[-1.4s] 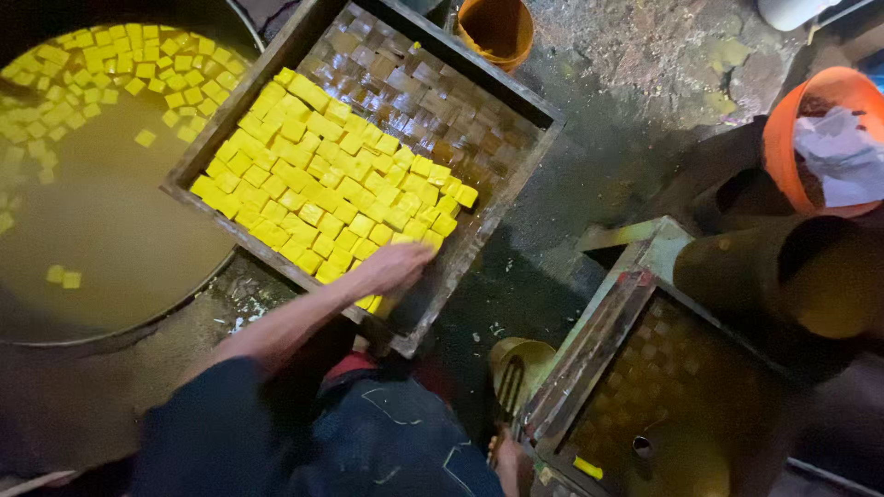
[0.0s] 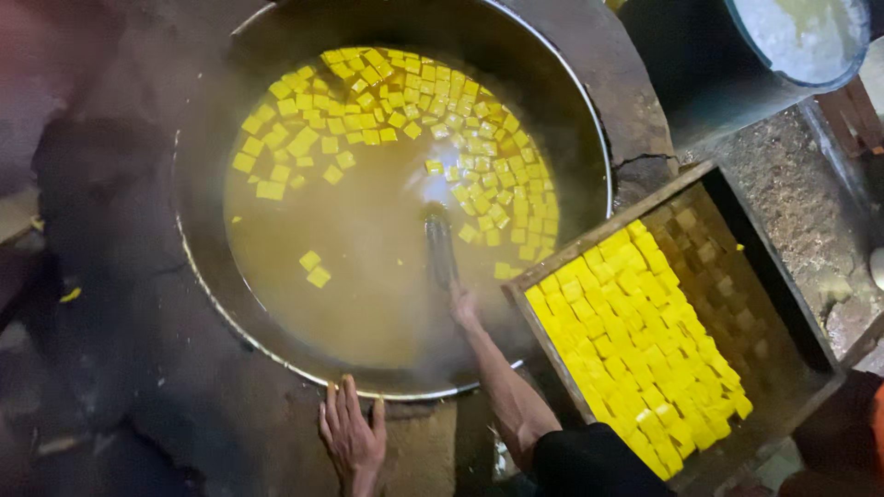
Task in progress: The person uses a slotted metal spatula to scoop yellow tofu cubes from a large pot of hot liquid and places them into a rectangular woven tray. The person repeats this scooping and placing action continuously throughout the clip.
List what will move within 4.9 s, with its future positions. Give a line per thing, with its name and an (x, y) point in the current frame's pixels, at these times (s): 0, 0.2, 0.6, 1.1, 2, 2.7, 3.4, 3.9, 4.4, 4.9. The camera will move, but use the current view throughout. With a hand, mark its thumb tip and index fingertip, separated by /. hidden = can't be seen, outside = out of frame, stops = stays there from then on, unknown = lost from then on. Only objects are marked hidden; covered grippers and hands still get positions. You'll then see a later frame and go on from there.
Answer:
slotted metal spatula: (441, 248) (457, 242) (442, 157) (394, 199) (496, 170) (674, 276) (726, 301) (716, 292) (406, 217) (359, 187)
row of yellow tofu cubes: hidden hidden (436, 128) (398, 207) (502, 167) (687, 267) (666, 263) stops
left hand: (379, 402)/(345, 377) (382, 409)/(347, 386) (389, 400)/(352, 378) (387, 399)/(354, 379) (361, 405)/(333, 387) (517, 320)/(516, 295) (680, 305)/(690, 288) (588, 359)/(593, 332) (371, 349)/(339, 330) (388, 367)/(357, 348)
right hand: (449, 272)/(451, 292) (454, 246)/(467, 259) (444, 172)/(453, 187) (411, 227)/(411, 244) (520, 250)/(511, 255) (691, 330)/(694, 333) (715, 366)/(725, 366) (706, 358)/(710, 359) (441, 271)/(437, 286) (362, 196)/(381, 205)

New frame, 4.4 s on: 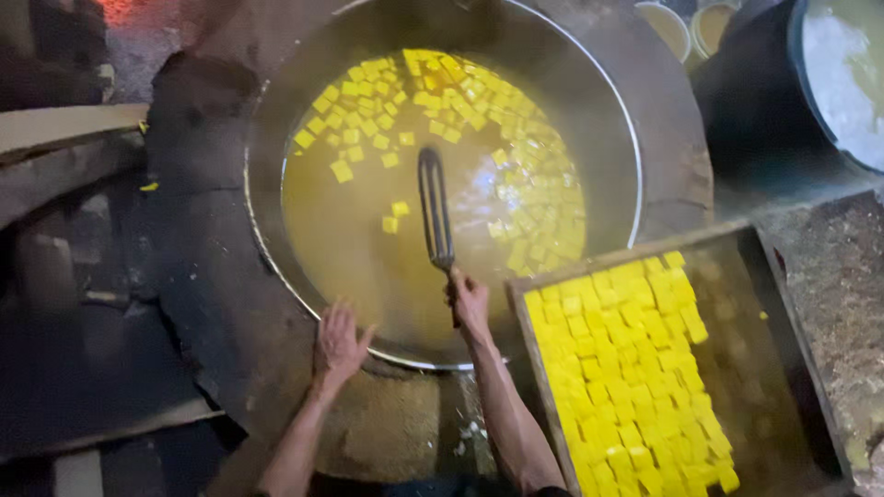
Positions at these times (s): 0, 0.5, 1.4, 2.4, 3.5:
slotted metal spatula: (437, 210) (404, 177) (509, 176) (650, 310) (746, 475)
row of yellow tofu cubes: hidden hidden (505, 168) (651, 298) hidden
left hand: (374, 319)/(352, 295) (385, 340)/(363, 316) (384, 355)/(365, 330) (350, 329)/(338, 316) (597, 421)/(600, 402)
right hand: (455, 266)/(449, 280) (405, 185)/(420, 198) (512, 183)/(525, 205) (660, 387)/(659, 388) outside

